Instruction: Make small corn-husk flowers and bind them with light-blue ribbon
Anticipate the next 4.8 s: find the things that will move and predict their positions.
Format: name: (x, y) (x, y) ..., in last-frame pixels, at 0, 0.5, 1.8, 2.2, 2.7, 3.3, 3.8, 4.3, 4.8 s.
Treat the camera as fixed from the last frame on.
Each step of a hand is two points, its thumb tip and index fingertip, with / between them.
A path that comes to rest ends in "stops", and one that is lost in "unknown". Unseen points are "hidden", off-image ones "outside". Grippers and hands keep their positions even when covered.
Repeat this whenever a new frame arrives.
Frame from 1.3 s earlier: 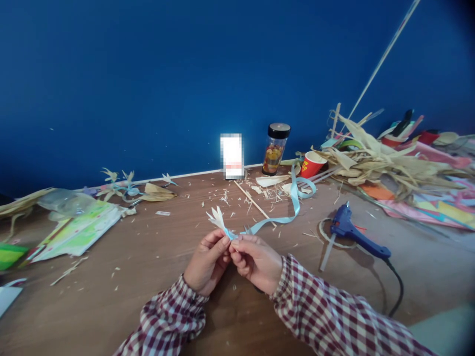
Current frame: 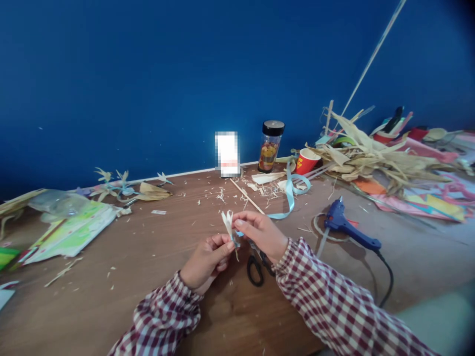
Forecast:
corn-husk flower with blue-wrapped stem: (229, 226) (236, 230) (243, 218) (238, 224) (241, 226) (236, 230) (217, 225) (215, 228) (217, 230)
left hand: (235, 242)/(232, 250) (241, 248)/(235, 253) (209, 228)/(210, 224) (240, 245)/(240, 250) (232, 237)/(235, 250) (238, 243)/(237, 248) (223, 232)/(219, 235) (223, 231)/(221, 234) (225, 234)/(225, 233)
right hand: (237, 222)/(232, 221) (234, 237)/(233, 229) (241, 220)/(238, 218) (237, 227)/(234, 223) (240, 225)/(235, 224) (235, 233)/(230, 228) (229, 240)/(228, 231) (231, 245)/(235, 217) (230, 238)/(226, 231)

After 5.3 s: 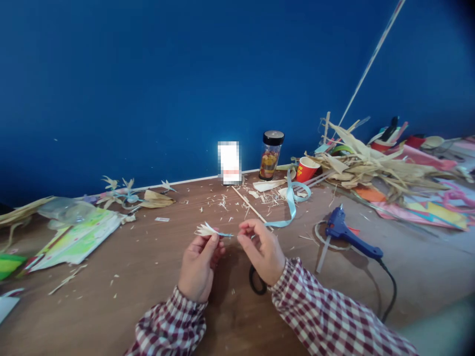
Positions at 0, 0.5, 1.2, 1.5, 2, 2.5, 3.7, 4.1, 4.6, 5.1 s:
corn-husk flower with blue-wrapped stem: (210, 231) (218, 236) (215, 236) (216, 237) (213, 232) (221, 235) (228, 230) (238, 238) (236, 240) (233, 243)
left hand: (218, 236)/(217, 231) (225, 239)/(223, 241) (223, 237)/(219, 242) (225, 239)/(221, 244) (221, 236)/(219, 238) (227, 241)/(224, 244) (236, 245)/(238, 256) (242, 255)/(243, 261) (243, 264)/(242, 272) (245, 268)/(240, 271)
right hand: (241, 240)/(239, 231) (234, 244)/(234, 243) (231, 249)/(232, 241) (233, 247)/(233, 246) (240, 235)/(231, 243) (232, 251)/(233, 254) (235, 243)/(233, 241) (238, 250)/(239, 251) (239, 252)/(242, 259) (237, 259)/(239, 263)

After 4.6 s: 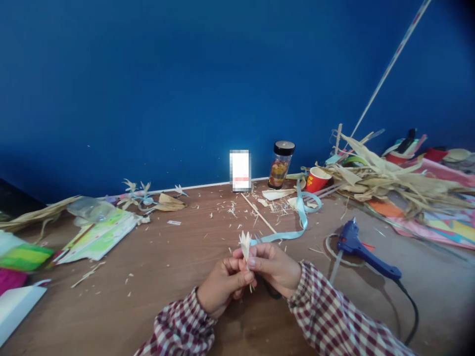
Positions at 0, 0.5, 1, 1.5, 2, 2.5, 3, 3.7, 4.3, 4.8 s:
corn-husk flower with blue-wrapped stem: (246, 248) (243, 251) (250, 239) (248, 238) (249, 239) (249, 235) (251, 234) (256, 226) (250, 229) (249, 229)
smaller corn-husk flower with blue-wrapped stem: (180, 190) (180, 190) (180, 190) (180, 190) (180, 190) (180, 190) (180, 190) (180, 190) (178, 187) (189, 173)
left hand: (252, 273)/(251, 281) (254, 277)/(248, 280) (249, 259)/(251, 269) (245, 256)/(245, 263) (249, 264)/(247, 270) (248, 256)/(247, 264) (249, 255)/(249, 268) (228, 241)/(232, 237) (189, 194)/(185, 196) (193, 183)/(195, 188)
right hand: (249, 261)/(252, 268) (248, 267)/(249, 271) (250, 251)/(249, 257) (246, 251)/(245, 254) (251, 252)/(245, 259) (247, 250)/(244, 253) (248, 246)/(244, 255) (254, 235)/(249, 237) (252, 242)/(246, 243) (252, 242)/(247, 242)

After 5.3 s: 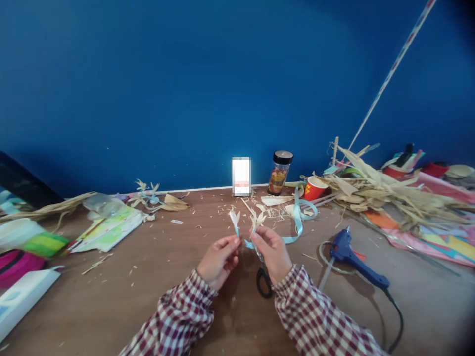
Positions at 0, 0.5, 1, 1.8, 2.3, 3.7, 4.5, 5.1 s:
corn-husk flower with blue-wrapped stem: (256, 222) (258, 230) (251, 234) (251, 232) (250, 234) (246, 234) (252, 236) (250, 238)
smaller corn-husk flower with blue-wrapped stem: (235, 222) (239, 228) (235, 228) (233, 230) (231, 232) (236, 235) (241, 235) (238, 238)
left hand: (239, 240)/(238, 238) (243, 249)/(242, 237) (243, 249)/(243, 243) (242, 250)/(242, 244) (243, 250)/(243, 251) (246, 254)/(246, 258) (247, 254)/(248, 259) (248, 259)/(246, 262)
right hand: (252, 234)/(252, 232) (250, 238)/(250, 238) (245, 243)/(246, 244) (246, 242)/(245, 241) (244, 242)/(244, 242) (245, 244)/(243, 252) (244, 245)/(245, 252) (243, 249)/(244, 256)

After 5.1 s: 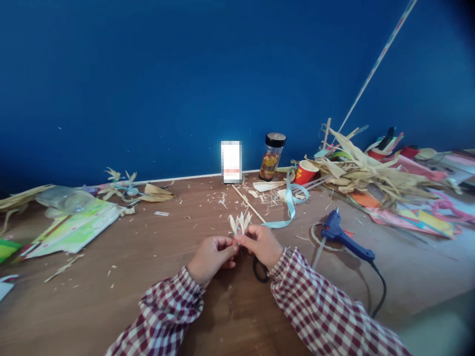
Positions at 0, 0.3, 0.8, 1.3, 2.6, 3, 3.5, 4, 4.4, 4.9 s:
left hand: (244, 246)/(241, 249) (244, 246)/(241, 253) (240, 239)/(242, 244) (243, 245)/(242, 248) (238, 239)/(237, 242) stops
right hand: (237, 236)/(239, 243) (236, 236)/(237, 244) (237, 232)/(239, 239) (238, 234)/(238, 242) (235, 238)/(233, 236) (237, 234)/(234, 235) (237, 233)/(235, 237) (235, 233)/(235, 239) (235, 233)/(234, 237) (234, 231)/(232, 231)

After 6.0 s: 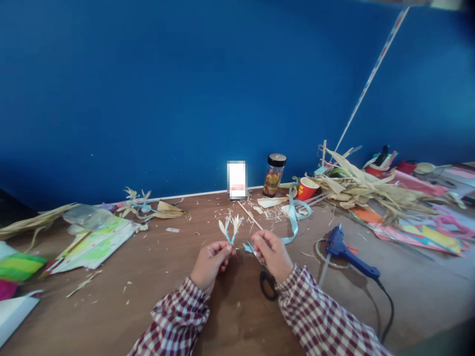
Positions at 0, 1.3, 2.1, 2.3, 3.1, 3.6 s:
corn-husk flower with blue-wrapped stem: (235, 227) (236, 228) (236, 228) (236, 228) (242, 229) (246, 232)
black-handled scissors: (267, 279) (264, 272) (270, 284) (275, 293) stops
left hand: (234, 245)/(234, 252) (234, 246)/(234, 252) (234, 246)/(234, 251) (233, 246)/(234, 251) (237, 248)/(238, 252) (240, 251)/(243, 257)
right hand: (256, 235)/(253, 242) (260, 267)/(264, 260) (271, 288)/(267, 270) (278, 300)/(271, 281) (255, 257)/(253, 251) (238, 248)/(239, 240)

